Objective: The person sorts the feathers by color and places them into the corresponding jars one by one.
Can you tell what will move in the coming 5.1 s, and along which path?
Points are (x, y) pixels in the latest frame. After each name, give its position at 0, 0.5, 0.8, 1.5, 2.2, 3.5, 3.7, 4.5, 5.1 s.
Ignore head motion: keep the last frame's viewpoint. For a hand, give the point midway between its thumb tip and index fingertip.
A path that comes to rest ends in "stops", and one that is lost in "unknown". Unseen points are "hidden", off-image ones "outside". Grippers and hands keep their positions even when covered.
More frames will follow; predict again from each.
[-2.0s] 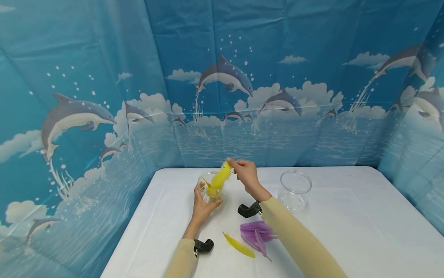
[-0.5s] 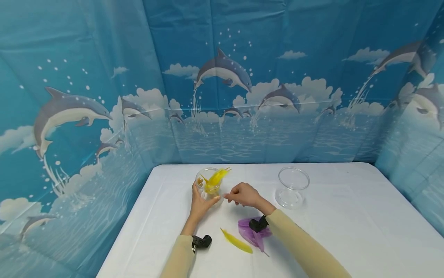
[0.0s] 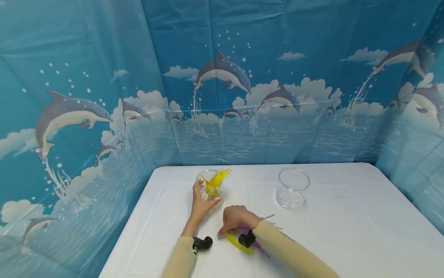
yellow feather: (237, 243) (237, 241) (231, 232) (216, 167) (213, 181) (218, 178) stops
right hand: (231, 232) (231, 232) (233, 217) (231, 157) (223, 171) (308, 163) (305, 173) (298, 183) (298, 183)

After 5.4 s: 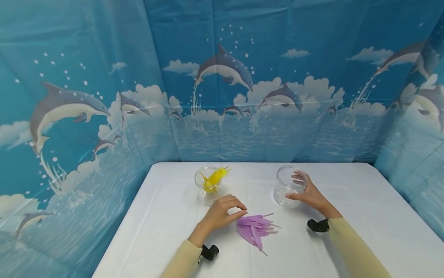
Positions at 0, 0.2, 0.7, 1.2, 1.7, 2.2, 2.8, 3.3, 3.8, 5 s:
purple feather: hidden hidden (259, 221) (262, 219) (273, 178) (285, 172) (285, 198) stops
purple feather: hidden hidden hidden hidden hidden hidden hidden hidden (264, 231) (282, 174)
left hand: (251, 212) (256, 217) (258, 223) (258, 220) (267, 183) (280, 176) (278, 197) (286, 237) (286, 235) (292, 164)

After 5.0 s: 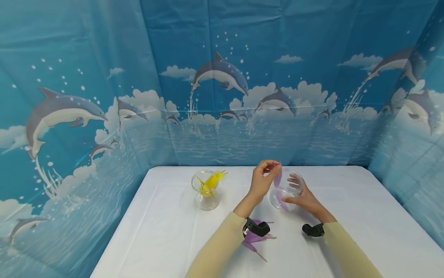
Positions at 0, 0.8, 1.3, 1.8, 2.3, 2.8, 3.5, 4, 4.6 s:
purple feather: (278, 177) (280, 198) (280, 198) (280, 198) (280, 198) (280, 198) hidden hidden hidden
purple feather: hidden hidden (257, 236) (255, 238) (257, 237) (260, 220) (279, 176) (285, 180) (281, 198)
left hand: (287, 167) (280, 175) (278, 221) (278, 236) (279, 229) (282, 208) (283, 162) (291, 167) (277, 188)

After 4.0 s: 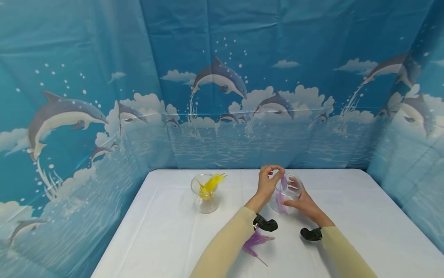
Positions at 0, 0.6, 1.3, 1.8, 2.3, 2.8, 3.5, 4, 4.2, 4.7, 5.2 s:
purple feather: (284, 182) (280, 200) hidden hidden hidden hidden hidden hidden hidden hidden hidden
purple feather: hidden hidden (253, 239) (256, 232) (272, 193) (282, 176) (280, 200) hidden hidden hidden hidden
left hand: (290, 169) (276, 190) (274, 241) (279, 229) (283, 181) (286, 164) (277, 188) (278, 238) (278, 245) stops

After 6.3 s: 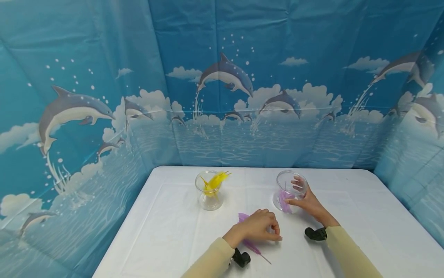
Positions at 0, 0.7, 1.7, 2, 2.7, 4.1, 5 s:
purple feather: (262, 239) (282, 188) (282, 197) hidden hidden hidden hidden
purple feather: (256, 222) (256, 222) (256, 222) (256, 222) (255, 223) (275, 181) (283, 198)
left hand: (285, 238) (291, 173) (281, 179) (281, 206) (280, 231) (288, 165) (286, 167)

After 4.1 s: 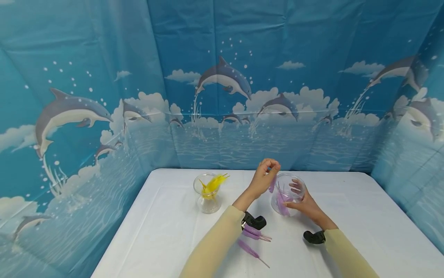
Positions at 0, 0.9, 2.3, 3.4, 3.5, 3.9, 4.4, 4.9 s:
purple feather: (273, 183) (281, 200) hidden hidden hidden hidden hidden hidden
purple feather: (253, 231) hidden (253, 233) (259, 227) (259, 226) (270, 202) (277, 169) (287, 178)
left hand: (286, 168) (284, 169) (270, 241) (278, 223) (278, 218) (280, 188) (278, 160) (288, 168)

